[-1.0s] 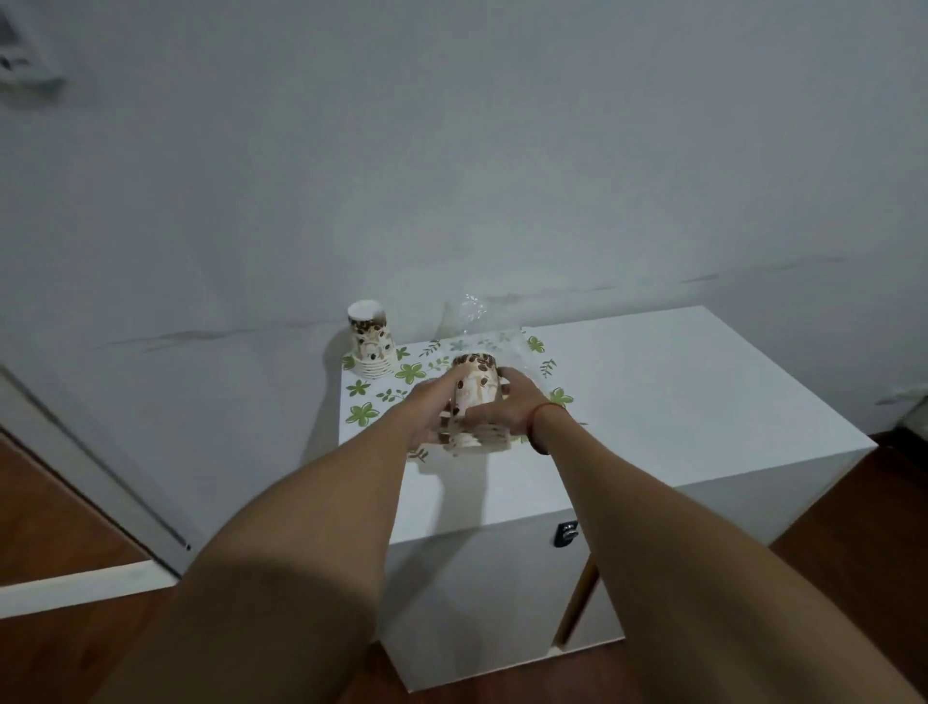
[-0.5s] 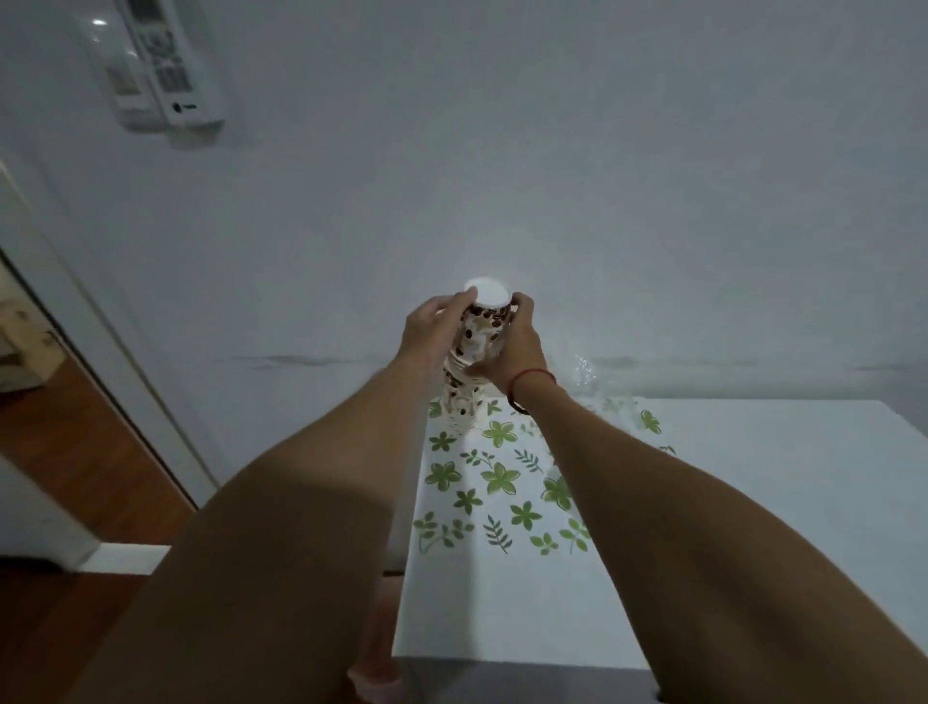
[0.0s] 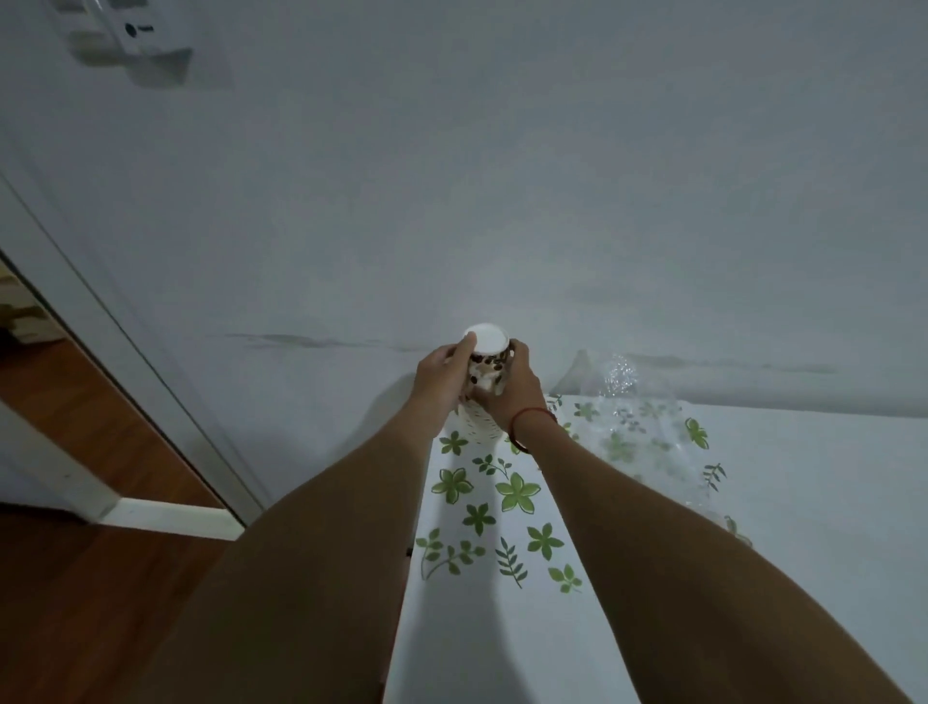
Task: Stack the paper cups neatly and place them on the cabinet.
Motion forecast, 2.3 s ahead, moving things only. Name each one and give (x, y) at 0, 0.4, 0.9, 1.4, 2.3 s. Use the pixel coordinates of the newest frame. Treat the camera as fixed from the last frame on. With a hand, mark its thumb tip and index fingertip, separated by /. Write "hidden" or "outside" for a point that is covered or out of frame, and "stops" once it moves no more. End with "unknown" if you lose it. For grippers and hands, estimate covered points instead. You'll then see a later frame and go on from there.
clear plastic bag: (635, 438) (623, 447) (602, 561) (510, 559) (353, 556)
left hand: (475, 337)/(477, 351) (481, 354)/(487, 384) (531, 519)/(489, 515) (451, 538)/(407, 508) (356, 531)/(354, 535)
right hand: (468, 387)/(502, 346) (600, 415)/(617, 395) (541, 595)/(528, 593) (570, 541)/(604, 518) (370, 560)/(384, 556)

